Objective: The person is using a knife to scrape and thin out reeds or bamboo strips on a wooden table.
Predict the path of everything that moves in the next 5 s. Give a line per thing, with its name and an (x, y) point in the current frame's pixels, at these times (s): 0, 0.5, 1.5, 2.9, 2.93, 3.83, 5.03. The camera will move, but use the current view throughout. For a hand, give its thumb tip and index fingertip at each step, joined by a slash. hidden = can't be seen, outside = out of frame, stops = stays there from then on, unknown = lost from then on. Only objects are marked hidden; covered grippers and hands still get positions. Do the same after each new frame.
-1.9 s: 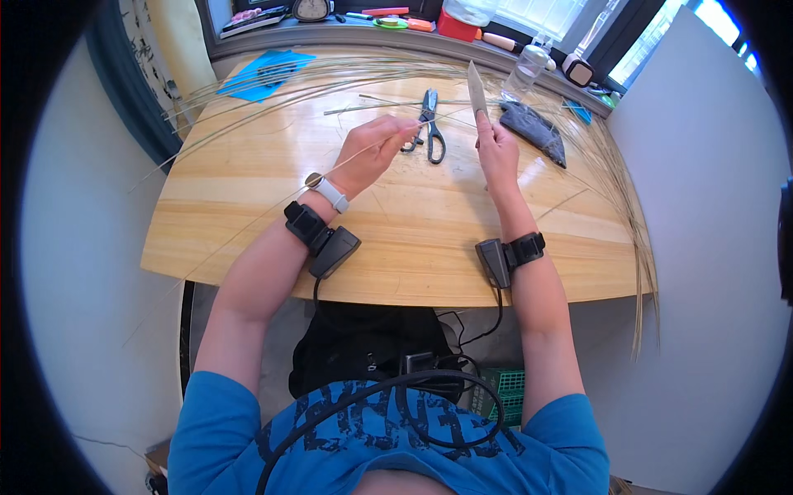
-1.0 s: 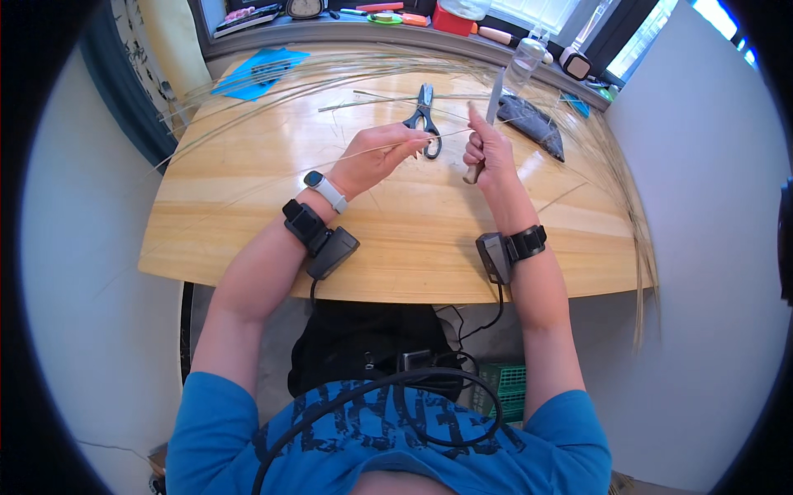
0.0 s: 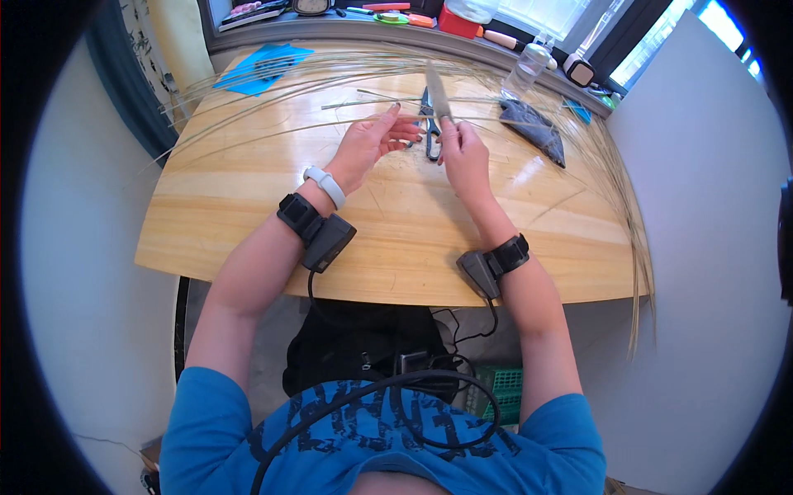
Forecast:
knife with steel blade: (442, 111) (483, 111) (477, 113) (464, 113) (460, 114) (453, 115) (537, 122)
long thin bamboo strip: (399, 118) (404, 118) (406, 123) (401, 119) (399, 118) (399, 120) (376, 107)
left hand: (395, 106)/(415, 119) (399, 110)/(423, 122) (408, 115)/(431, 129) (393, 106)/(420, 112) (391, 105)/(418, 111) (391, 105)/(417, 110) (369, 91)/(397, 94)
right hand: (448, 120)/(444, 142) (478, 114)/(474, 132) (478, 112)/(459, 129) (458, 119)/(459, 134) (457, 119)/(458, 135) (456, 123)/(452, 143) (523, 116)/(519, 127)

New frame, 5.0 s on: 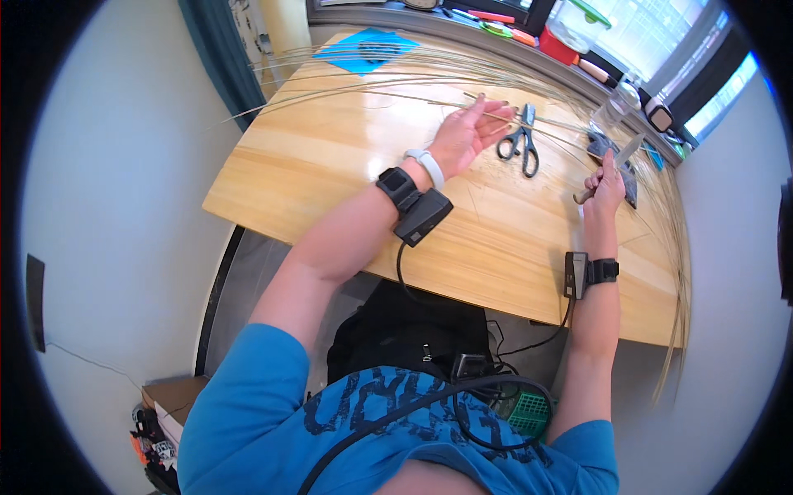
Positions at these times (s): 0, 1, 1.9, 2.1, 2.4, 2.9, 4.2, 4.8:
knife with steel blade: (621, 160) (547, 140) (531, 131) (578, 144) (564, 138) (574, 139) (556, 141) (590, 150)
long thin bamboo strip: (481, 113) (494, 122) (492, 122) (493, 122) (494, 123) (494, 126) (496, 131) (492, 124)
left hand: (481, 96)/(504, 105) (488, 104)/(509, 116) (491, 108)/(512, 119) (492, 107)/(514, 118) (495, 110)/(516, 122) (494, 112)/(517, 125) (495, 115)/(518, 128) (490, 110)/(509, 122)
right hand: (610, 151)/(604, 160) (551, 144)/(543, 159) (546, 139)/(534, 158) (573, 144)/(558, 160) (564, 140)/(551, 156) (570, 141)/(557, 156) (557, 142)/(546, 157) (582, 141)/(573, 151)

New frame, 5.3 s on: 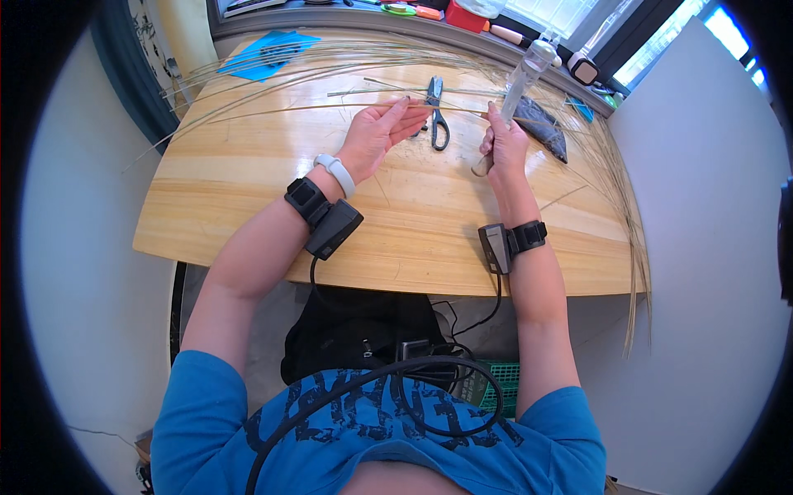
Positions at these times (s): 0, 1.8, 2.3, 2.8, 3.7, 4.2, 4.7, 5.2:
knife with steel blade: (507, 114) (480, 111) (476, 114) (461, 117) (465, 115) (468, 116) (479, 114) (492, 113)
long thin bamboo strip: (403, 105) (413, 107) (412, 108) (411, 109) (408, 105) (407, 104) (400, 94) (424, 110)
left hand: (404, 100)/(421, 102) (412, 105)/(422, 102) (413, 107)/(422, 106) (412, 108)/(423, 107) (408, 102)/(420, 102) (407, 101)/(418, 99) (391, 89)/(407, 90) (425, 112)/(440, 112)
right hand: (494, 105)/(487, 119) (471, 113)/(469, 134) (472, 116)/(468, 138) (462, 118)/(460, 141) (462, 113)/(460, 137) (464, 115)/(460, 138) (477, 113)/(467, 131) (490, 112)/(481, 135)

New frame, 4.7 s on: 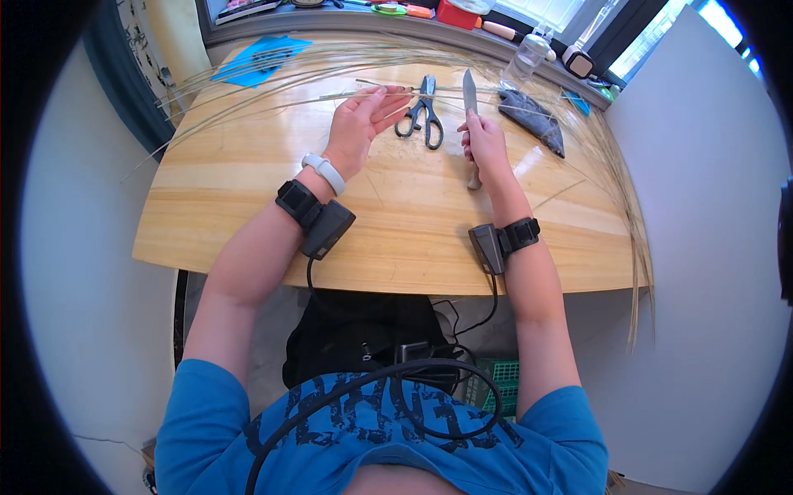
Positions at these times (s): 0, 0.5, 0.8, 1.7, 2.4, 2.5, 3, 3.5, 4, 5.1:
knife with steel blade: (472, 111) (486, 110) (474, 107) (451, 115) (486, 111) (500, 106) (517, 109) (486, 112) (446, 102) (489, 106)
long thin bamboo strip: (390, 94) (415, 110) (418, 118) (422, 124) (373, 85) (374, 88) (390, 100) (412, 118) stops
left hand: (380, 90)/(397, 89) (415, 111)/(431, 110) (418, 123)/(433, 116) (420, 131)/(436, 119) (364, 75)/(388, 80) (360, 77)/(385, 84) (393, 93)/(407, 115) (410, 126)/(411, 118) (404, 121)/(406, 118) (399, 122)/(405, 118)
right hand: (470, 110)/(461, 129) (482, 109)/(475, 132) (472, 107)/(471, 135) (460, 111)/(460, 145) (473, 104)/(472, 119) (483, 99)/(480, 108) (498, 101)/(495, 106) (464, 105)/(464, 113) (447, 106)/(446, 126) (476, 108)/(473, 132)

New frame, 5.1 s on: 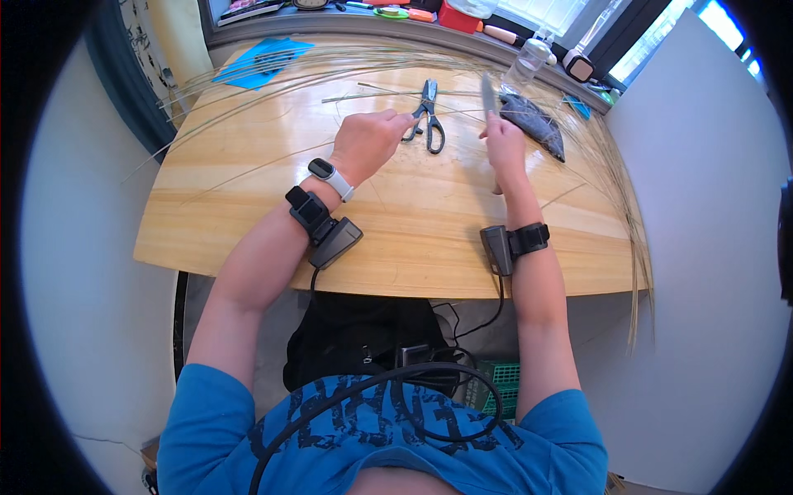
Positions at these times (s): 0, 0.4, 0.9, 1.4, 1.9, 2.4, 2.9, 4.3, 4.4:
knife with steel blade: (491, 111) (489, 113) (476, 113) (426, 122) (421, 123) (476, 110) (473, 97) (463, 109) (463, 109)
long thin bamboo strip: (413, 118) (411, 120) (411, 120) (401, 118) (400, 117) (398, 120) (398, 111) (390, 109) (391, 108)
left hand: (404, 127)/(409, 124) (398, 128)/(407, 124) (408, 125)/(404, 127) (400, 125)/(397, 122) (395, 125)/(395, 120) (397, 125)/(390, 124) (392, 115)/(386, 119) (384, 112)/(383, 111) (384, 112)/(383, 111)
right hand: (479, 114)/(475, 137) (485, 113)/(482, 138) (474, 118)/(472, 130) (434, 131)/(440, 143) (429, 132)/(434, 146) (478, 117)/(478, 122) (474, 103)/(471, 107) (467, 106)/(466, 118) (466, 106)/(466, 119)

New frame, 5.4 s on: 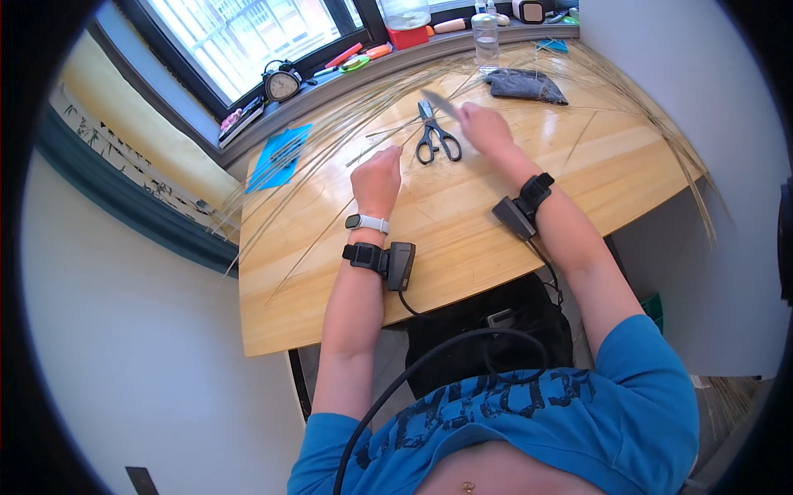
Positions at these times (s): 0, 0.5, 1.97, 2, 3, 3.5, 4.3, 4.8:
knife with steel blade: (455, 113) (460, 112) (457, 114) (460, 111) (416, 137) (424, 124) (432, 124) (427, 130)
right hand: (457, 110)/(466, 120) (462, 108)/(469, 117) (440, 114)/(448, 123) (447, 108)/(453, 119) (424, 129)/(433, 143) (431, 124)/(441, 137) (439, 120)/(447, 133) (432, 128)/(443, 144)

